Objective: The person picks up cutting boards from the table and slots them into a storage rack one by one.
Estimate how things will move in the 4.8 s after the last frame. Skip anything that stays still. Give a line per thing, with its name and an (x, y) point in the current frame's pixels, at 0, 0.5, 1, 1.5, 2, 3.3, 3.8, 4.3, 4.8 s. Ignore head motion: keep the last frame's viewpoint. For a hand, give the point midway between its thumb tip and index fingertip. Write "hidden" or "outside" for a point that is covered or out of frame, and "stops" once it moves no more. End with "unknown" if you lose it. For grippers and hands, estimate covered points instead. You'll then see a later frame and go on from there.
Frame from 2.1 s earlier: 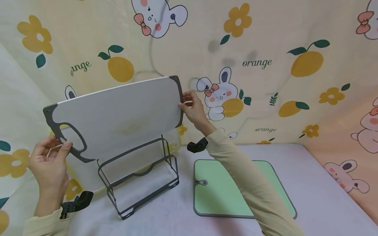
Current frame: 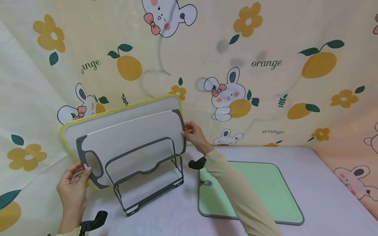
white cutting board with gray handle: (135, 149) (136, 154) (138, 157) stops
left hand: (92, 164) (95, 172) (98, 174) (97, 175) (92, 175) (122, 151) (158, 149) (183, 154) (196, 157)
right hand: (186, 130) (185, 135) (187, 136) (186, 137) (189, 135) (212, 124) (233, 127) (255, 131) (270, 139)

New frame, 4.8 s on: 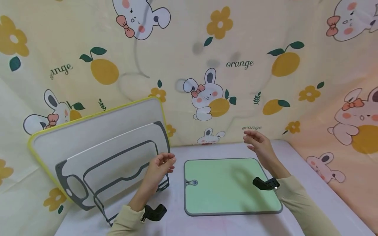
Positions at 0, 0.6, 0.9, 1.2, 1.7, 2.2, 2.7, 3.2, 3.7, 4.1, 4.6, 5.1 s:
left hand: (178, 157) (188, 164) (191, 170) (191, 175) (191, 179) (190, 183) (193, 186) (192, 186) (192, 185) (191, 183) stops
right hand: (248, 135) (263, 148) (264, 157) (264, 164) (267, 172) (269, 177) (269, 179) (268, 180) (269, 181) (269, 180) (270, 179) (271, 177)

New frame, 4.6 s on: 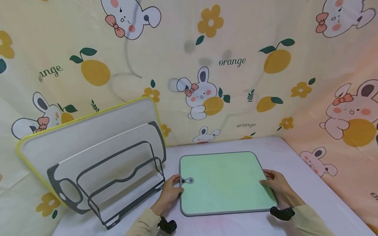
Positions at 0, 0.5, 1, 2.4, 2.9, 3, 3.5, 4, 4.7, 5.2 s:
green cutting board with gray rim: (225, 183) (225, 183) (225, 181) (220, 167) (209, 157) (205, 154) (191, 145) (170, 137) (144, 132) (123, 131)
left hand: (186, 183) (185, 182) (184, 181) (176, 168) (163, 159) (160, 157) (143, 151) (121, 146) (92, 145) (69, 150)
right hand: (265, 176) (266, 174) (267, 171) (266, 152) (256, 142) (254, 139) (241, 127) (225, 119) (203, 110) (186, 107)

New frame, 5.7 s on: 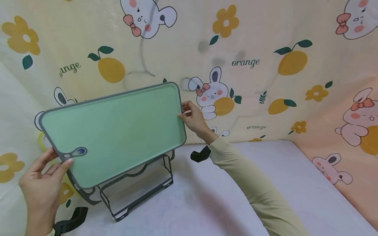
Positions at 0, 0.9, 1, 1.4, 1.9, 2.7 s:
green cutting board with gray rim: (120, 134) (116, 148) (117, 150) (119, 156) (121, 162) (122, 166)
left hand: (69, 152) (66, 169) (67, 171) (71, 178) (75, 184) (78, 190)
right hand: (183, 110) (176, 122) (176, 123) (176, 130) (177, 136) (178, 139)

